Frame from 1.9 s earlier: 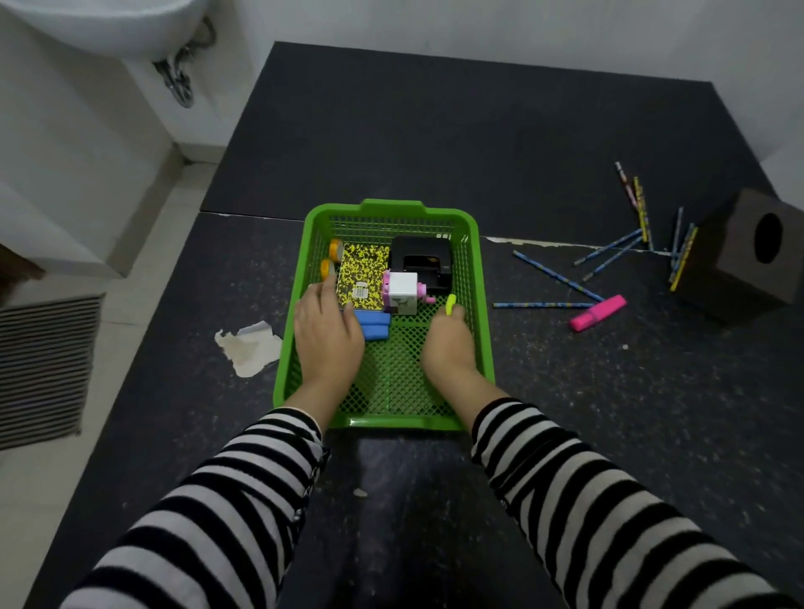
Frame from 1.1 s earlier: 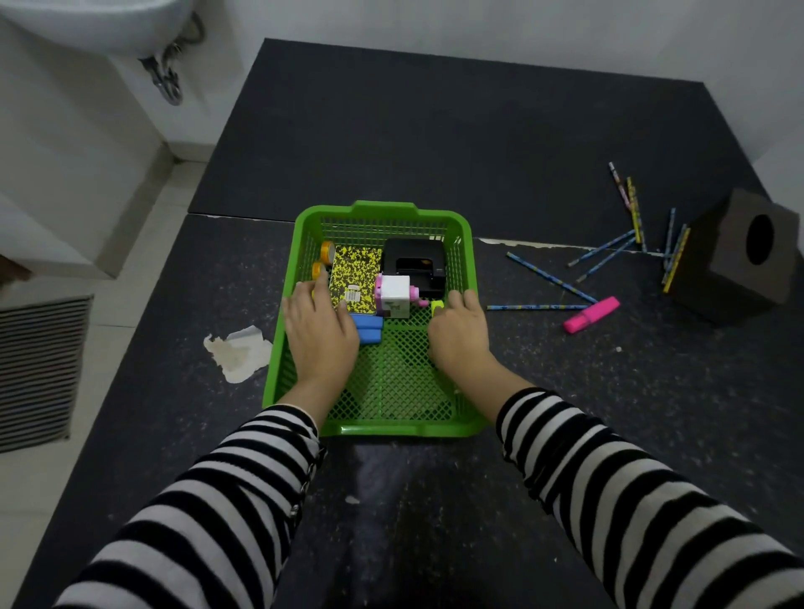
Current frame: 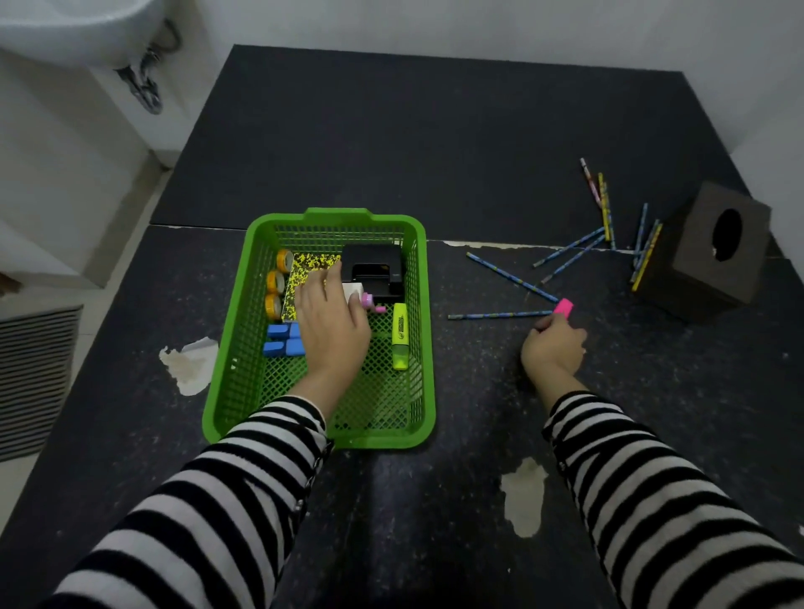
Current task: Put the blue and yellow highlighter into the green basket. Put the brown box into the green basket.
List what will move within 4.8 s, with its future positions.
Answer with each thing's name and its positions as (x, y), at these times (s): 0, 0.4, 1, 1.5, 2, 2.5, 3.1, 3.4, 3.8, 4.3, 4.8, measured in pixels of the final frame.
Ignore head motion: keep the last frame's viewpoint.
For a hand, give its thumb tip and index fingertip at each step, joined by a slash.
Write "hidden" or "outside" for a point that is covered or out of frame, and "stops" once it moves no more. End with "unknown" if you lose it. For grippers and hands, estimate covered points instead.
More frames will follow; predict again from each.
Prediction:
pink highlighter: (559, 311) (429, 261) (376, 335) (377, 317) (378, 316) (378, 314) (377, 341) stops
brown tissue box: (703, 251) (703, 251) (703, 251) (703, 251) (703, 251) (703, 251) (703, 251) (703, 251) (711, 244) (707, 247) (671, 321)
left hand: (352, 295)/(336, 267) (294, 305)/(274, 277) (273, 329)/(245, 303) (275, 330)/(248, 306) (275, 329)/(248, 307) (275, 327)/(246, 302) (455, 298)/(433, 265) (542, 288)/(521, 255) (549, 289)/(529, 261) (533, 330)/(513, 303) (552, 320)/(528, 299)
right hand: (537, 330)/(544, 330) (421, 284)/(435, 269) (356, 359)/(381, 334) (379, 359)/(382, 318) (376, 361)/(380, 322) (364, 365)/(380, 316) (543, 303)/(547, 281) (650, 290)/(691, 253) (676, 290)/(724, 252) (674, 301)/(714, 264) (595, 338)/(641, 298)

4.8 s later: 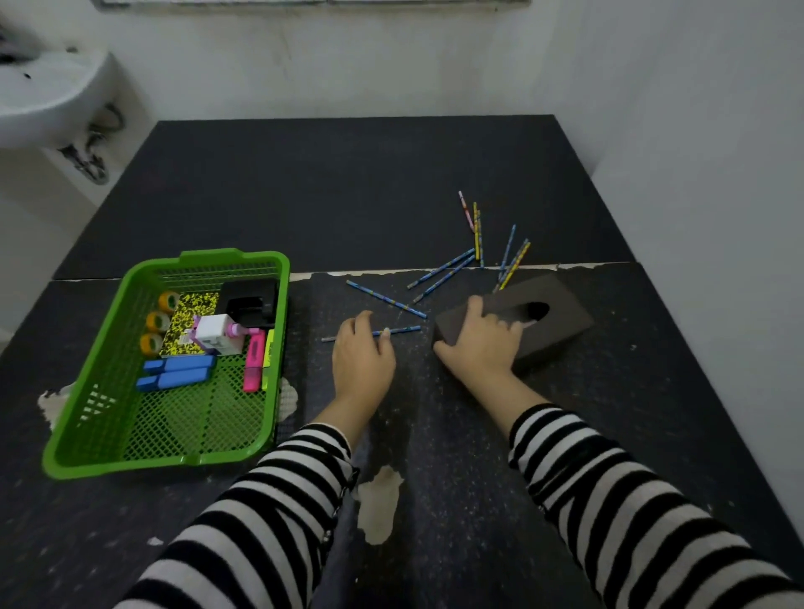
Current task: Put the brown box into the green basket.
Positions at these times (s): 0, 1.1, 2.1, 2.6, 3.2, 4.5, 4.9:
pink highlighter: (255, 360) (255, 360) (255, 360) (255, 360) (255, 360) (238, 385) (241, 388)
brown tissue box: (521, 324) (106, 308) (140, 335) (97, 336) (139, 342) (140, 341) (132, 344)
green plastic basket: (178, 360) (178, 360) (194, 361) (206, 343) (215, 335) stops
left hand: (384, 329)/(369, 313) (58, 305)/(64, 342) (152, 326)/(90, 360) (127, 317)/(49, 351) (176, 323)/(93, 358) (181, 324)/(94, 344) (168, 330)/(82, 362)
right hand: (435, 343)/(474, 303) (282, 340)/(247, 329) (262, 413)/(276, 390) (186, 418)/(240, 401) (184, 419)/(233, 392) (245, 368)/(245, 369) (243, 377)/(235, 376)

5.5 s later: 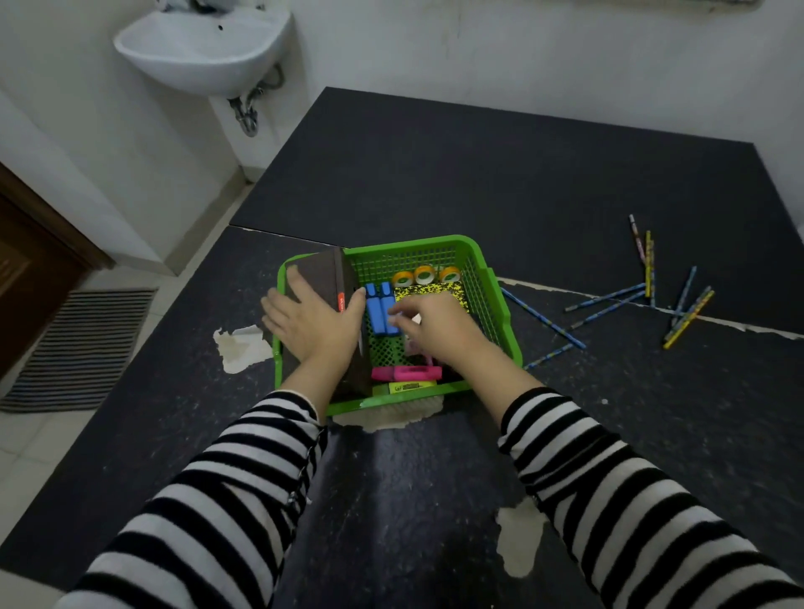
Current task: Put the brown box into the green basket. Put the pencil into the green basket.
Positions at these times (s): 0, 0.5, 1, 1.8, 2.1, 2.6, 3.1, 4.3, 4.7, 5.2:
blue patterned pencil: (548, 357) (561, 354) (559, 327) (420, 326) (368, 326) (387, 330) (387, 330) hidden hidden hidden
blue patterned pencil: (544, 318) (544, 318) (544, 318) (544, 318) (544, 318) (532, 308) (521, 251) (372, 309) (379, 311) (368, 321)
left hand: (359, 290)/(287, 271) (442, 294)/(404, 261) (361, 287)/(333, 265) (337, 297)/(291, 288) (341, 286)/(293, 280) (438, 274)/(407, 250) (348, 283)/(333, 257) (334, 292)/(325, 269) stops
right hand: (391, 315)/(390, 308) (525, 359)/(530, 359) (543, 336)/(546, 334) (363, 333)/(354, 306) (385, 311)/(369, 288) (541, 328)/(548, 305) (528, 274)/(527, 265) (375, 344)/(369, 337) (377, 355)/(373, 334) (379, 357)/(370, 318)

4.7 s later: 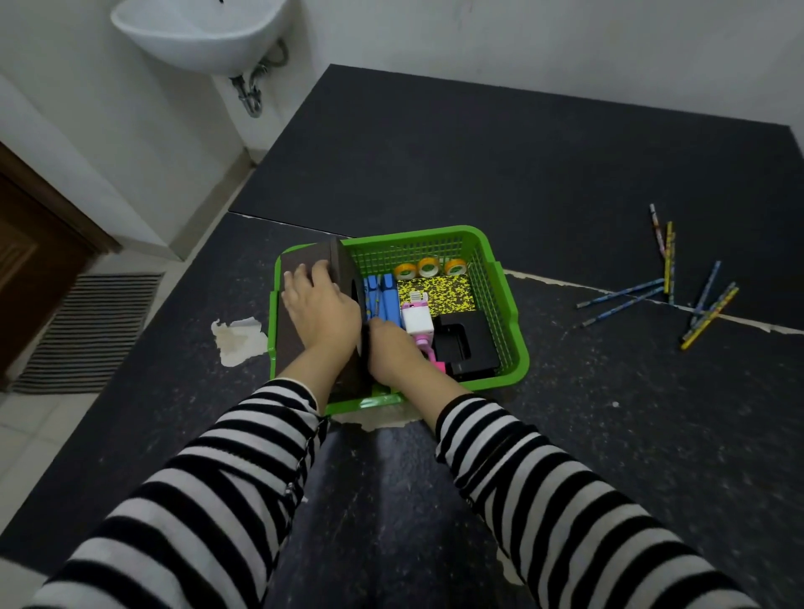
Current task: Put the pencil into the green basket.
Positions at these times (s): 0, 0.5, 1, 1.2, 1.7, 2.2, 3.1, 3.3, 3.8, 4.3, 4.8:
pink highlighter: (437, 367) (437, 367) (384, 387) (384, 388) (383, 389) (409, 385) stops
blue patterned pencil: (379, 305) (368, 316) (374, 340) (374, 340) (374, 340) hidden hidden hidden hidden hidden hidden
blue patterned pencil: (622, 308) (622, 308) (622, 308) (622, 308) (622, 308) (622, 308) (607, 302) (582, 228) (376, 311) (372, 311) hidden
left hand: (328, 288)/(321, 264) (327, 289)/(318, 264) (332, 286)/(327, 261) (333, 287)/(329, 264) (333, 287)/(327, 267) (403, 252)/(392, 230) (469, 260)/(456, 235) (411, 266)/(396, 243) (356, 300)/(337, 269) (340, 284)/(330, 270) (462, 248)/(448, 226)
right hand: (377, 351)/(373, 329) (378, 354)/(370, 313) (389, 368)/(380, 345) (396, 368)/(395, 356) (400, 356)/(393, 350) (503, 265)/(496, 258) (572, 324)/(585, 329) (551, 270)/(565, 262) (382, 352)/(392, 347) (383, 340)/(388, 337) (557, 282)/(563, 264)

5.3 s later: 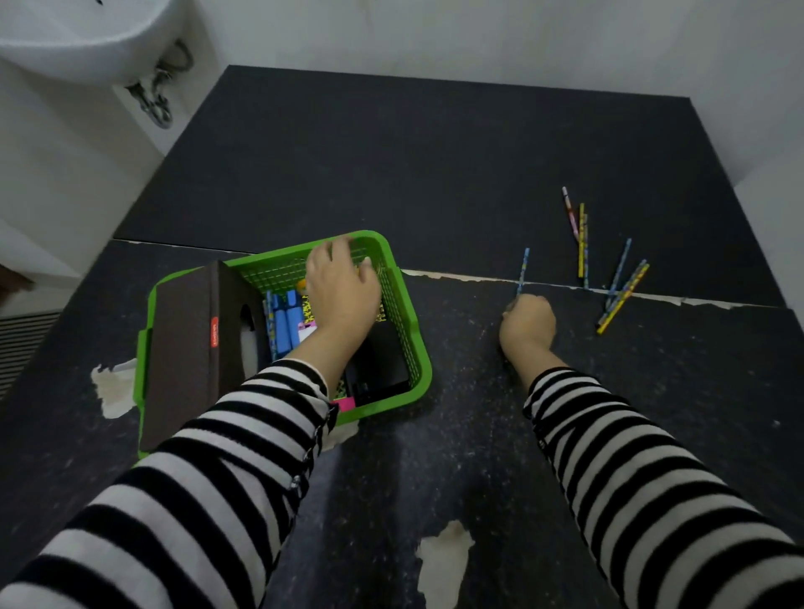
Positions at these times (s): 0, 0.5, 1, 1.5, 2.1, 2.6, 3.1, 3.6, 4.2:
blue patterned pencil: (521, 278) (355, 255) (266, 338) hidden hidden hidden hidden hidden hidden
blue patterned pencil: (622, 294) (622, 294) (622, 294) (622, 294) (622, 294) (622, 294) (625, 295) (479, 216) (264, 331)
left hand: (361, 258)/(344, 237) (252, 279)/(235, 261) (201, 313)/(205, 307) (220, 287)/(213, 276) (527, 292)/(517, 285) (617, 319)/(590, 312) (609, 318)/(586, 316) (473, 279)/(467, 293) (274, 378)/(274, 373)
right hand: (517, 310)/(518, 310) (351, 293)/(356, 269) (284, 372)/(277, 367) (285, 353)/(278, 345) (594, 308)/(592, 295) (674, 302)/(667, 290) (672, 308)/(663, 297) (563, 295)/(561, 278) (365, 302)/(360, 288)

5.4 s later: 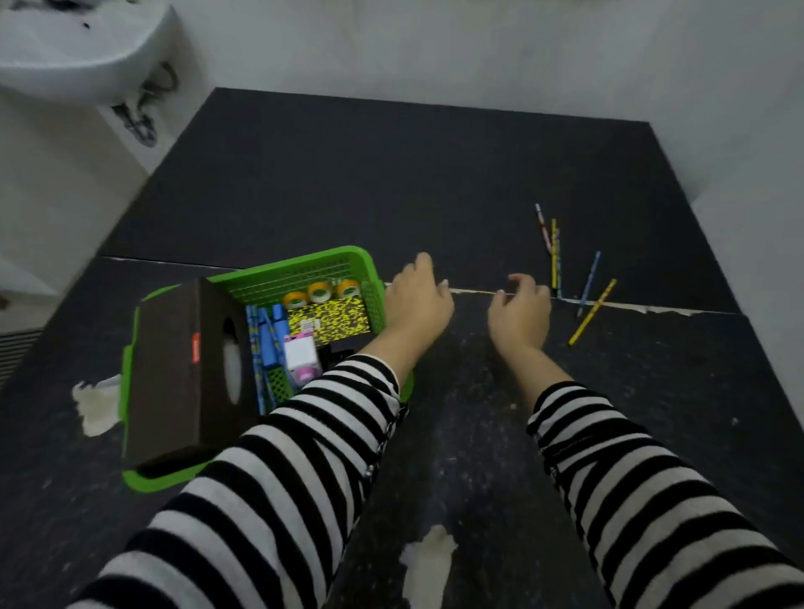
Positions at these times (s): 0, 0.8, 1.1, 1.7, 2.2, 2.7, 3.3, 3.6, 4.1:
yellow patterned pencil: (593, 311) (562, 295) (360, 247) (267, 341) stops
blue patterned pencil: (588, 284) (588, 284) (588, 284) (588, 284) (588, 284) (588, 284) (592, 281) (470, 246) (257, 350)
left hand: (444, 281)/(428, 269) (396, 272)/(394, 256) (236, 301)/(235, 281) (187, 329)/(182, 311) (229, 302)/(228, 277) (413, 247)/(412, 228) (461, 255)/(449, 241) (357, 263)/(346, 244) (187, 325)/(184, 314)
right hand: (506, 290)/(514, 278) (528, 314)/(572, 308) (337, 301)/(354, 267) (278, 384)/(277, 374) (281, 328)/(277, 318) (506, 279)/(508, 268) (588, 310)/(589, 308) (447, 282)/(461, 268) (267, 387)/(275, 377)

